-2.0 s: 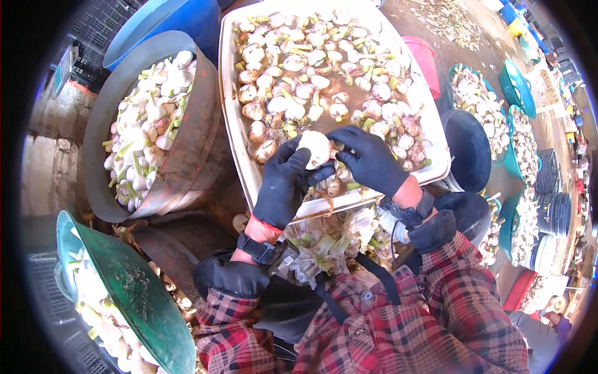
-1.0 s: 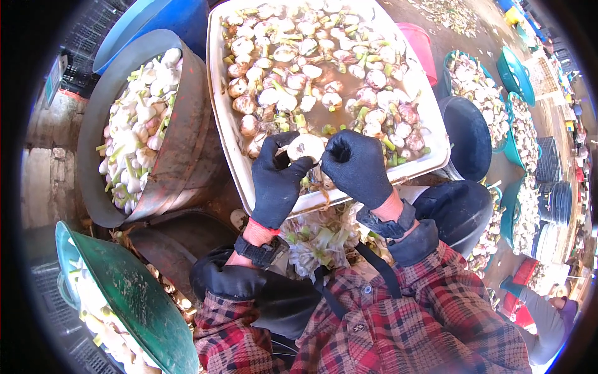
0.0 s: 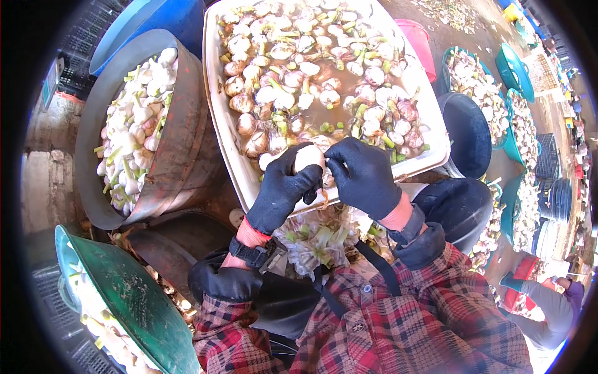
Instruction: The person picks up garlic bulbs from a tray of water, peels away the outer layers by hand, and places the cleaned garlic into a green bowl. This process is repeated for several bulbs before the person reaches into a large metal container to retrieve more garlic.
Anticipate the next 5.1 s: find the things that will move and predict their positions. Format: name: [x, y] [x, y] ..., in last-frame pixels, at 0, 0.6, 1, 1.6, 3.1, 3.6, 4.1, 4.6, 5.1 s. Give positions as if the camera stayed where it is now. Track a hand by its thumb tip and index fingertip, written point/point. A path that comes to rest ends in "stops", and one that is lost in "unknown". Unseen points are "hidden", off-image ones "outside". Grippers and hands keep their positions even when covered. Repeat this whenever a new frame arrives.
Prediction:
white garlic bulb with green stem: [309, 161] [317, 166] [323, 174] [256, 154] hidden hidden hidden hidden hidden
white garlic bulb with pale stem: hidden hidden hidden hidden [284, 145] [297, 158] [295, 155] [300, 157] [308, 166]
left hand: [318, 166]/[317, 147] [323, 185]/[319, 145] [331, 186]/[319, 151] [234, 173]/[247, 131] [297, 153]/[274, 135] [302, 172]/[291, 136] [303, 165]/[288, 142] [291, 160]/[296, 132] [321, 178]/[310, 161]
right hand: [331, 161]/[334, 157] [333, 167]/[337, 163] [334, 162]/[336, 162] [354, 148]/[359, 148] [307, 146]/[310, 142] [343, 136]/[347, 133] [320, 154]/[324, 150] [338, 149]/[331, 135] [326, 164]/[328, 156]

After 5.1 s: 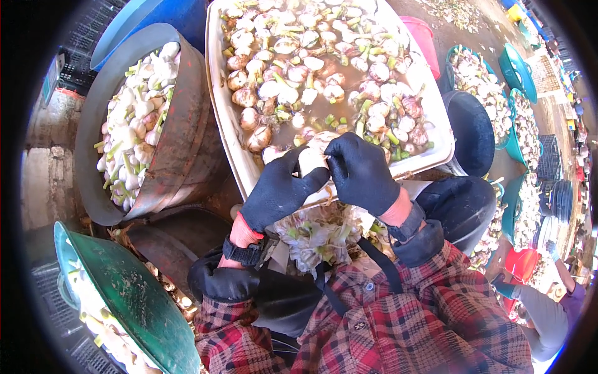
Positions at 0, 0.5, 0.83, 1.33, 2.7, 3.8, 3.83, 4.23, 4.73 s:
white garlic bulb with pale stem: [312, 162] [314, 166] [320, 169] [201, 121] hidden hidden hidden hidden hidden
white garlic bulb with pale green stem: hidden hidden hidden hidden [283, 132] [302, 148] [302, 149] [306, 155] [315, 164]
left hand: [325, 174]/[314, 156] [324, 176]/[308, 144] [330, 178]/[321, 150] [166, 170]/[189, 127] [292, 140]/[268, 125] [297, 150]/[306, 131] [300, 151]/[306, 132] [306, 159]/[315, 144] [324, 178]/[317, 170]
right hand: [331, 159]/[332, 151] [327, 165]/[332, 157] [332, 150]/[334, 148] [363, 141]/[367, 137] [308, 136]/[312, 128] [325, 151]/[326, 138] [325, 151]/[325, 139] [325, 156]/[325, 145] [335, 161]/[335, 155]

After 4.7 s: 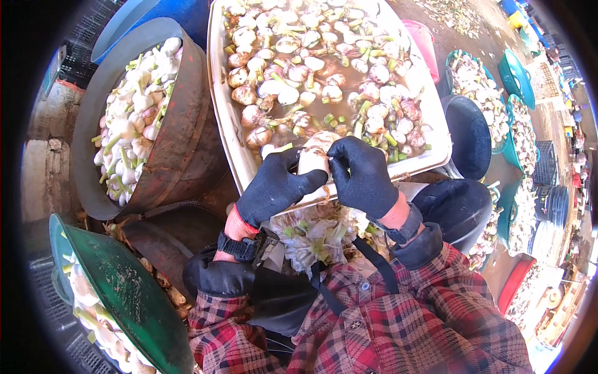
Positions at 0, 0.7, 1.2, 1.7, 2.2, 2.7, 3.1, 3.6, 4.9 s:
white garlic bulb with pale green stem: [313, 163] [314, 162] [322, 171] [300, 160] [309, 170] [198, 113] hidden hidden hidden
garlic bulb with brownish skin: hidden hidden hidden hidden hidden hidden hidden [268, 97] [294, 145]
left hand: [322, 176]/[315, 169] [325, 172]/[315, 146] [325, 186]/[324, 153] [320, 169]/[296, 144] [315, 179]/[308, 149] [200, 139]/[206, 111] [182, 129]/[208, 105] [237, 128]/[253, 124] [303, 157]/[292, 130]
right hand: [333, 160]/[334, 154] [331, 156]/[338, 152] [360, 134]/[366, 134] [323, 163]/[324, 152] [328, 172]/[332, 169] [343, 201]/[344, 194] [283, 131]/[287, 120] [296, 96]/[290, 94] [315, 147]/[324, 145]

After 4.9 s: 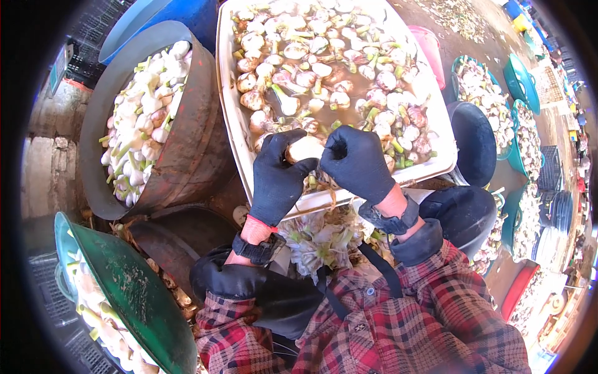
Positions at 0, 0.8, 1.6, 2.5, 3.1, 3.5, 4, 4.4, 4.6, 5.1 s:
garlic bulb with brownish skin: [305, 151] [314, 161] [320, 173] [143, 97] hidden hidden hidden hidden hidden hidden
brown-streaked garlic bulb with green stem: [261, 122] [261, 122] [261, 122] [261, 122] [266, 120] [284, 130] [291, 138] [292, 145] [296, 145] [308, 159]
left hand: [313, 162]/[303, 136] [324, 172]/[319, 138] [326, 183]/[319, 149] [126, 158]/[157, 103] [225, 139]/[243, 137] [284, 135]/[278, 119] [297, 146]/[274, 126] [283, 151]/[283, 124] [281, 147]/[292, 123] [310, 161]/[312, 145]
right hand: [325, 153]/[334, 152] [336, 165]/[334, 155] [331, 170]/[334, 165] [344, 187]/[339, 179] [294, 122]/[291, 115] [315, 128]/[313, 111] [311, 140]/[314, 139] [354, 131]/[352, 131] [354, 134]/[351, 126] [329, 154]/[328, 149]

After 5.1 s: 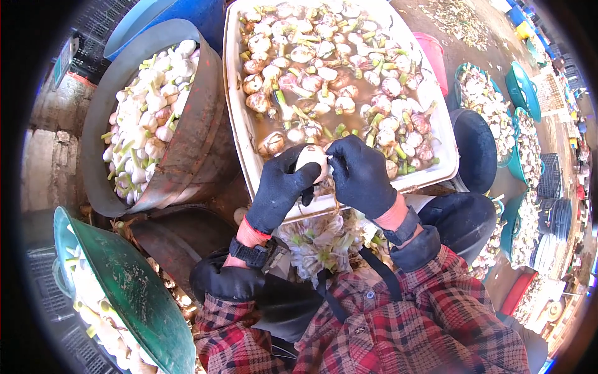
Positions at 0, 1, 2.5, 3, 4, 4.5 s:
brown-streaked garlic bulb with green stem: [312, 164] [331, 186] hidden hidden hidden hidden
large brown-skinned garlic bulb with green stem: [272, 144] [272, 144] [279, 137] [287, 141] [304, 162] [303, 154]
left hand: [314, 165]/[316, 150] [340, 198]/[335, 155] [283, 137]/[277, 136] [294, 151]/[275, 130] [306, 177]/[299, 140] [306, 171]/[294, 133]
right hand: [333, 159]/[332, 154] [338, 158]/[332, 159] [282, 154]/[278, 106] [309, 141]/[311, 133] [346, 150]/[345, 152] [329, 155]/[334, 148]

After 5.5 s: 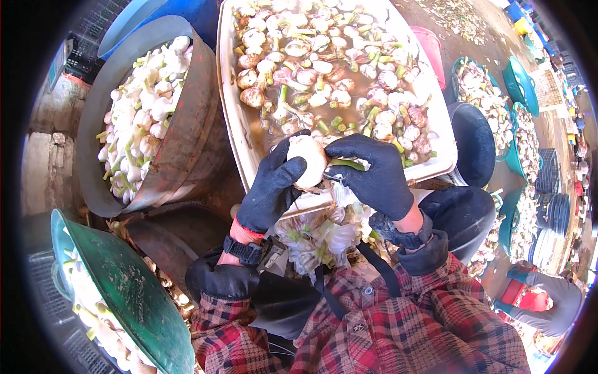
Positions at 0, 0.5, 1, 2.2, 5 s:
large brown-skinned garlic bulb with green stem: [306, 161] [304, 162] [311, 167] [321, 175] hidden
left hand: [298, 159]/[309, 136] [298, 157]/[309, 142] [317, 169]/[318, 158] [328, 193]/[315, 150] [197, 134]/[215, 117]
right hand: [330, 168]/[332, 152] [330, 166]/[329, 157] [335, 169]/[336, 162] [337, 168]/[342, 166] [315, 172]/[295, 164]

